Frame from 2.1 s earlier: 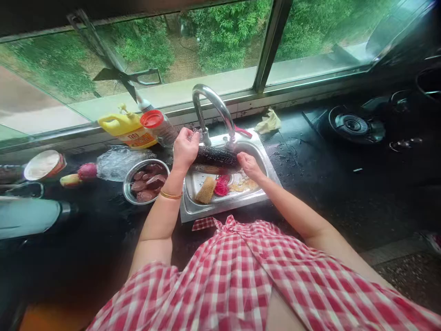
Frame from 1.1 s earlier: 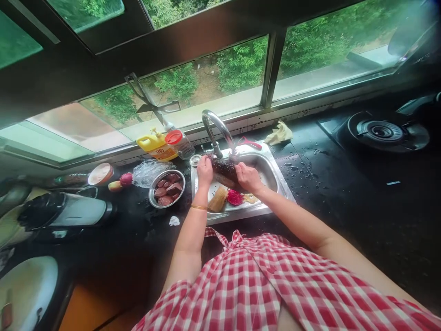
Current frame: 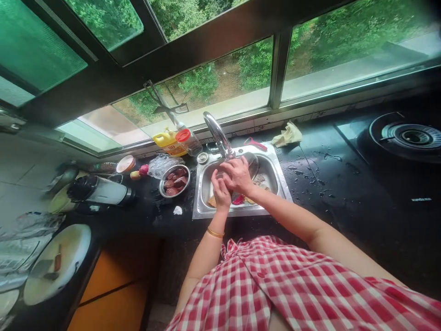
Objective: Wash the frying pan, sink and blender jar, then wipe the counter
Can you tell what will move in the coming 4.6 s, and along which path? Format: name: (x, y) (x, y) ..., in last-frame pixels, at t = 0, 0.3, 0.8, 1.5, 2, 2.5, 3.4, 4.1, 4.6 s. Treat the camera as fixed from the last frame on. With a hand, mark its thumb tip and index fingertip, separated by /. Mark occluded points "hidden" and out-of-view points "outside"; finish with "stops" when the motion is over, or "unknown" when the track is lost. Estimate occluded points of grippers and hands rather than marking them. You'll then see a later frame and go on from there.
black frying pan: (231, 179) (238, 182) (231, 179) (240, 171) (230, 176) (218, 191) (211, 191) (210, 191) (213, 180)
left hand: (220, 178)/(220, 171) (231, 175)/(228, 187) (220, 170)/(222, 182) (244, 184)/(232, 182) (227, 187)/(216, 182) (203, 181)/(203, 191) (195, 176)/(197, 184) (194, 171)/(195, 181) (197, 161)/(197, 171)
right hand: (224, 173)/(221, 167) (242, 159)/(237, 154) (231, 171)/(230, 164) (242, 158)/(238, 157) (246, 153)/(241, 156) (232, 173)/(227, 175) (225, 171)/(220, 173) (227, 167)/(223, 171) (221, 157)/(221, 161)

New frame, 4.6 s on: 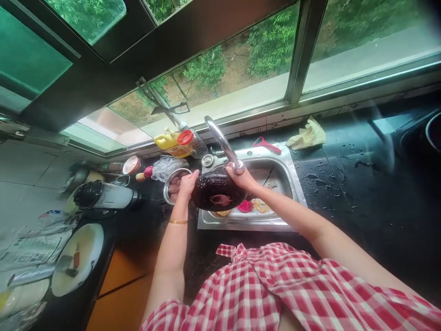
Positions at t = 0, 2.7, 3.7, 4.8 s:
black frying pan: (218, 189) (228, 185) (243, 185) (247, 191)
left hand: (201, 170)/(201, 180) (242, 172)/(243, 167) (260, 202)/(269, 198) (264, 208)/(267, 203)
right hand: (227, 166)/(227, 170) (245, 178)/(242, 174) (285, 184)/(283, 184) (272, 222)/(273, 218)

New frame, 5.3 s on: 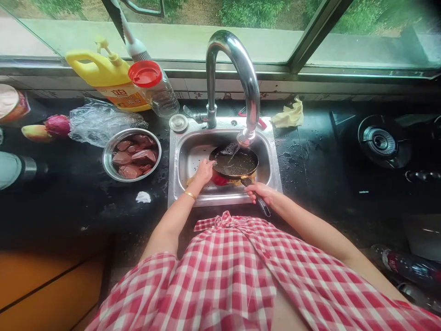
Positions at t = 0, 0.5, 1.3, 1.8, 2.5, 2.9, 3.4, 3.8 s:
black frying pan: (235, 162) (236, 159) (233, 161) (235, 164) (243, 171) (250, 154) (246, 155) (241, 158)
left hand: (211, 166)/(215, 163) (212, 153)/(214, 149) (228, 139)/(230, 140) (232, 142)/(233, 145) (248, 140)/(244, 142) unknown

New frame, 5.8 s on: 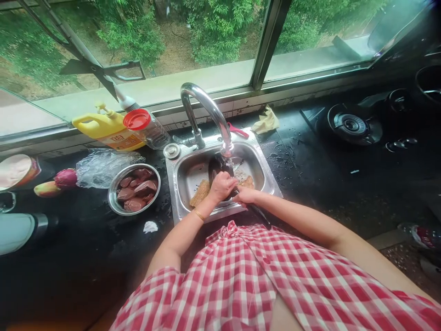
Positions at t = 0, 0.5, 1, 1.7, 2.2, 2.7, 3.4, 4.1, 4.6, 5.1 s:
black frying pan: (220, 175) (223, 172) (227, 176) (232, 171) (230, 172) (231, 166) (227, 175) (229, 172) (246, 160) (229, 179)
left hand: (234, 176)/(233, 176) (235, 172)/(233, 172) (225, 158)/(225, 157) (221, 151)/(222, 148) (227, 153)/(229, 150) (237, 179)/(240, 175) (220, 152)/(223, 150) (211, 150)/(214, 150) (195, 167)/(195, 167) (173, 137)/(171, 134)
right hand: (232, 203)/(231, 195) (241, 201)/(235, 192) (240, 201)/(235, 191) (249, 199)/(252, 195) (249, 200)/(251, 196) (246, 187)/(251, 189) (244, 205)/(248, 199) (247, 203)/(243, 194) (260, 198)/(258, 186) (273, 194)/(266, 181)

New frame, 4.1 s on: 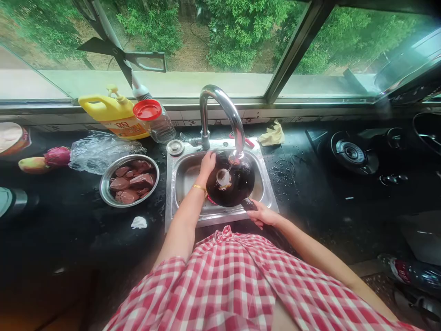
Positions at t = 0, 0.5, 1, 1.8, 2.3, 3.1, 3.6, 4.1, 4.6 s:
black frying pan: (230, 178) (249, 169) (228, 185) (238, 181) (241, 175) (223, 183) (226, 181) (230, 177) (237, 170)
tan loofah sponge: (196, 198) (196, 198) (196, 198) (203, 196) (222, 177) (207, 168) (209, 180) (210, 188) (223, 169)
left hand: (216, 153)/(218, 154) (196, 168)/(196, 167) (180, 134)/(178, 130) (211, 180)/(207, 176) (218, 172)/(211, 164) (211, 169)/(214, 167) (213, 182)/(215, 182) (215, 188)/(215, 190) (222, 170)/(221, 164)
right hand: (245, 213)/(242, 202) (258, 209)/(257, 197) (271, 207)/(265, 193) (259, 217)/(258, 213) (255, 212)/(252, 200) (245, 215)/(247, 209) (247, 214)/(247, 206) (249, 211)/(245, 198) (251, 207)/(250, 190)

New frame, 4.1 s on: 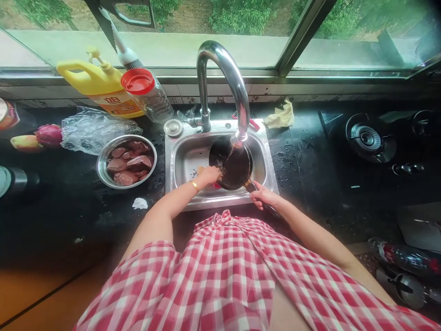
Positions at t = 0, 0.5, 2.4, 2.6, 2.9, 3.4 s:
black frying pan: (231, 163) (238, 156) (229, 162) (229, 165) (219, 163) (251, 157)
tan loofah sponge: (209, 173) (222, 154) (239, 180) (239, 173) (239, 161) (199, 178)
left hand: (215, 173)/(215, 176) (223, 155)/(221, 148) (238, 171)/(244, 171) unknown
right hand: (249, 198)/(245, 185) (250, 194)/(251, 177) (245, 196)/(249, 191) (247, 201)/(251, 195) (238, 203)/(242, 197) (268, 201)/(272, 183)

